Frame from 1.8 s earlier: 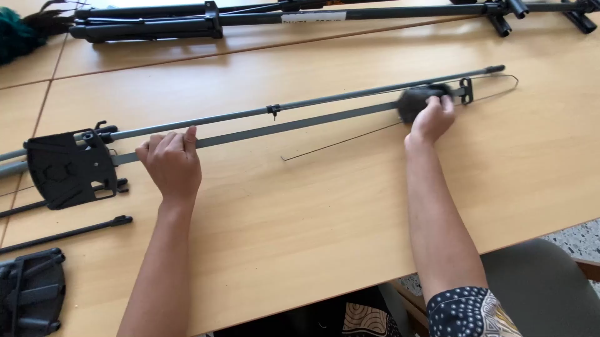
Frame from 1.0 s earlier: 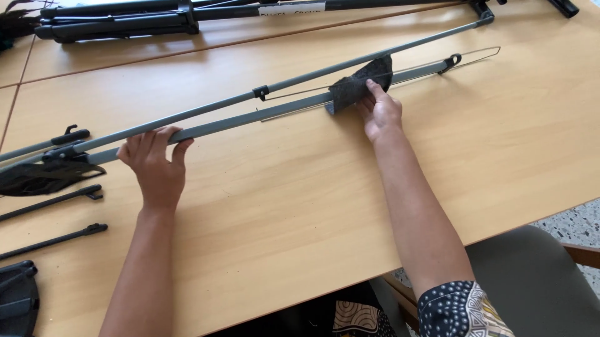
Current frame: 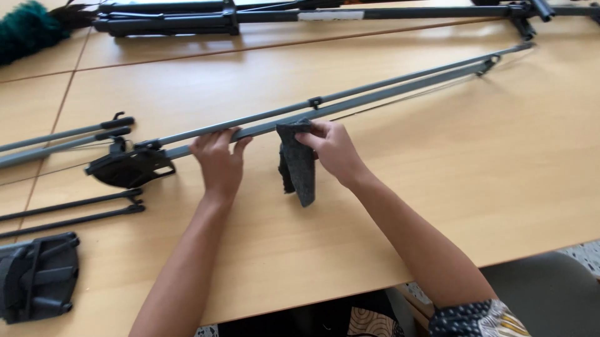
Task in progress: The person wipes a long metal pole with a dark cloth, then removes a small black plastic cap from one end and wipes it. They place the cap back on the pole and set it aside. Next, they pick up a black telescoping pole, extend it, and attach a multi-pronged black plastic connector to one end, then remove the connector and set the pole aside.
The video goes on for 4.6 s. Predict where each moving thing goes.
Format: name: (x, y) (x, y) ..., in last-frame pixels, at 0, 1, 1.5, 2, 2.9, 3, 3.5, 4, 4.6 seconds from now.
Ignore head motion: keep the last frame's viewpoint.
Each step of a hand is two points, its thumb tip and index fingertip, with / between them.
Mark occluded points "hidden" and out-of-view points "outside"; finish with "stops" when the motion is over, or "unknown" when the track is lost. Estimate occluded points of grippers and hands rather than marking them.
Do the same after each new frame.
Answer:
gray metal pole assembly with black base: (314, 109) (427, 126) (430, 126) (413, 114) (417, 115) (412, 113) (414, 119) (393, 116) (378, 120)
dark gray cloth: (297, 161) (354, 128) (335, 137) (323, 141) (336, 144) (344, 138) (333, 141) (359, 128) (346, 120)
left hand: (256, 141)/(239, 131) (247, 152)/(233, 119) (267, 160)/(260, 138) (271, 166)/(259, 145) (280, 167)/(268, 147) (270, 164)/(259, 143) (267, 161)/(258, 139) (226, 155)/(216, 136) (216, 147)/(207, 133)
right hand: (291, 135)/(291, 130) (314, 146)/(313, 134) (288, 156)/(292, 145) (277, 166)/(281, 157) (287, 170)/(297, 163) (297, 160)/(306, 154) (284, 162)/(291, 155) (312, 144)/(319, 141) (307, 138)/(307, 132)

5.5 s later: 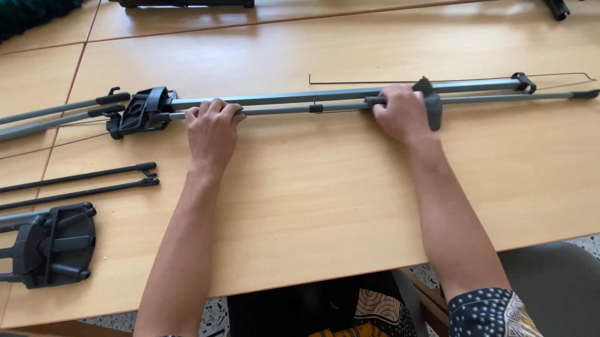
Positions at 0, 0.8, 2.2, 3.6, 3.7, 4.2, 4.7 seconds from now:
gray metal pole assembly with black base: (342, 100) (315, 98) (267, 92) (331, 98) (331, 96) (278, 89) (280, 88)
dark gray cloth: (425, 103) (415, 89) (426, 87) (374, 91) (386, 86) (476, 48) (394, 33)
small black plastic cap with hook: (585, 95) (562, 65) (531, 70) hidden hidden (598, 33) outside
left hand: (244, 112)/(238, 111) (251, 118)/(240, 112) (193, 105)/(183, 96) (273, 110)/(269, 111) (268, 110)/(264, 108) (197, 98)/(193, 92) (202, 97)/(195, 90)
right hand: (377, 105)/(382, 103) (370, 98)/(373, 90) (385, 93)/(374, 88) (329, 99)/(321, 92) (344, 94)/(335, 88) (443, 57)/(467, 43) (404, 67)/(416, 44)

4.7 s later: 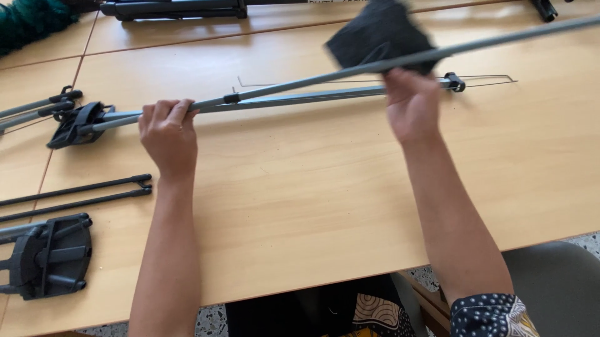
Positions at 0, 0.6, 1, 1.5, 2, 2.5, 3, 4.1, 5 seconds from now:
gray metal pole assembly with black base: (272, 95) (276, 95) (270, 102) (268, 100) (269, 100) (270, 101) (265, 103) (159, 112) (99, 135)
dark gray cloth: (382, 39) (435, 33) (374, 56) (333, 75) (466, 67) (482, 71) (488, 77) (401, 139) (368, 164)
small black plastic cap with hook: (584, 39) (589, 43) (591, 45) (584, 50) (557, 62) (554, 65) (552, 69) (409, 99) (350, 123)
left hand: (196, 106)/(188, 99) (202, 108)/(200, 103) (229, 121)/(217, 118) (233, 118)/(220, 119) (229, 118)/(217, 122) (230, 118)/(218, 122) (223, 124)/(215, 120) (270, 127)/(260, 102) (243, 145)/(241, 131)
right hand: (393, 72)/(404, 49) (474, 47)/(462, 30) (420, 60)/(399, 46) (351, 98)/(355, 85) (476, 81)/(477, 70) (481, 76)/(493, 68) (509, 86)/(502, 64) (418, 89)/(416, 100) (361, 115)/(354, 112)

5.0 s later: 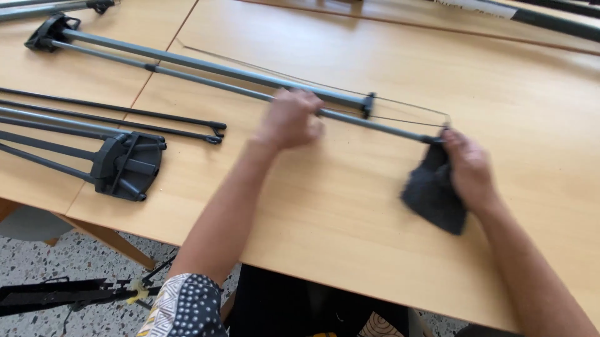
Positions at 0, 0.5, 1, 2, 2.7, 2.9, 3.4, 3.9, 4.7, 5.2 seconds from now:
gray metal pole assembly with black base: (197, 71) (144, 66) (143, 70) (66, 70) (22, 55) (24, 52) (81, 62) (97, 68) (102, 67) (128, 68)
dark gray cloth: (434, 189) (380, 168) (372, 181) (240, 106) (227, 109) (233, 115) (299, 116) (315, 123) (332, 143) (360, 158)
small black plastic cap with hook: (433, 140) (366, 127) (364, 135) (270, 129) (260, 121) (263, 118) (316, 102) (324, 111) (327, 121) (342, 139)
folded gray rod assembly with black hooked caps: (28, 8) (28, 8) (28, 8) outside outside (26, 16) (90, 32) stops
left hand: (316, 125)/(318, 111) (318, 120)/(311, 119) (319, 130)/(314, 122) (109, 14)/outside (166, 48)/(164, 23) (195, 60)/(208, 35) (290, 108)/(290, 99) (308, 114)/(301, 110) (313, 120)/(308, 118) (327, 137)/(317, 133)
right hand: (448, 136)/(440, 131) (378, 129)/(380, 127) (373, 137)/(370, 127) (279, 134)/(275, 120) (268, 126)/(266, 115) (272, 121)/(272, 113) (321, 103)/(327, 98) (328, 109)/(343, 116) (333, 120)/(342, 135) (348, 137)/(361, 153)

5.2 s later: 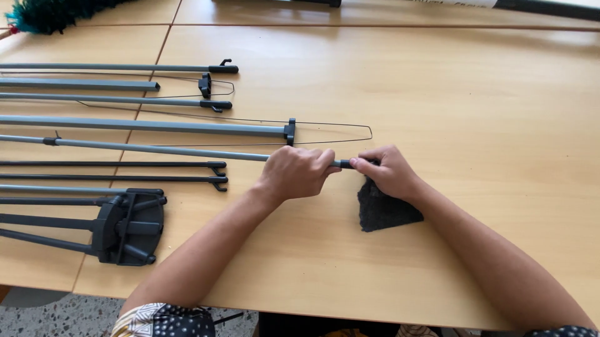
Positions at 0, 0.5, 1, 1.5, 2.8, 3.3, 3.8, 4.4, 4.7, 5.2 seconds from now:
gray metal pole assembly with black base: (112, 136) (113, 144) (108, 148) (119, 145) (125, 145) (123, 147) (115, 145) (112, 150) (113, 150) (128, 153)
dark gray cloth: (384, 207) (375, 208) (418, 201) (418, 201) (418, 201) (418, 201) (418, 201) (418, 201) (366, 175) (360, 200)
small black plastic cap with hook: (348, 164) (347, 166) (347, 156) (346, 169) (350, 173) (349, 171) (378, 153) (414, 131) (432, 120) (432, 120)
left hand: (334, 167)/(322, 163) (333, 169)/(320, 165) (324, 159)/(313, 155) (330, 170)/(322, 168) (333, 171)/(326, 171) (336, 171)/(328, 170) (328, 167)/(320, 166) (313, 154)/(307, 148) (318, 156)/(317, 151) (333, 166)/(329, 156)
right hand: (354, 161)/(370, 176) (352, 161)/(369, 177) (357, 167)/(377, 115) (341, 176)/(345, 167) (350, 178)/(350, 167) (354, 167)/(343, 174) (348, 169)/(347, 169) (389, 154)/(393, 129) (383, 137)/(378, 135) (347, 161)/(348, 164)

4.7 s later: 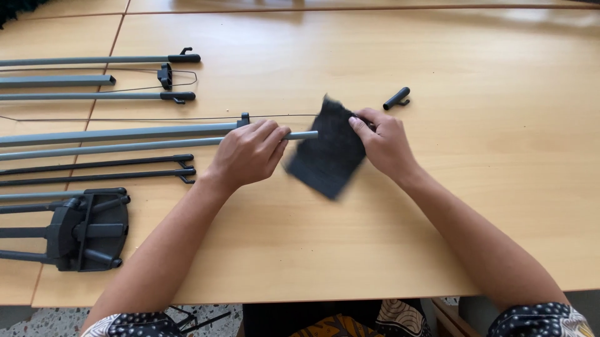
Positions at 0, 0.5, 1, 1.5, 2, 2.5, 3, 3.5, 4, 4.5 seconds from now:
gray metal pole assembly with black base: (56, 145) (74, 146) (87, 143) (80, 141) stops
dark gray cloth: (329, 150) (324, 175) (337, 155) (346, 147) (412, 106) (420, 144) (420, 144) (395, 140) (314, 124) (316, 149)
small black plastic cap with hook: (397, 98) (397, 98) (397, 98) (397, 98) (394, 102) (392, 105) (315, 144) (284, 127) (295, 142) (298, 138)
left hand: (288, 141)/(286, 137) (304, 151)/(299, 142) (291, 140)/(267, 141) (282, 134)/(259, 135) (280, 133)/(258, 139) (281, 136)/(260, 140) (312, 158)/(315, 142) (288, 132)/(282, 119) (305, 153)/(295, 144) (301, 156)/(293, 153)
right hand: (351, 119)/(347, 118) (318, 145)/(319, 149) (337, 126)/(331, 118) (351, 108)/(348, 104) (429, 78)/(420, 66) (393, 112)/(389, 101) (316, 153)/(314, 136) (392, 112)/(394, 105) (318, 169)/(304, 149) (327, 154)/(312, 149)

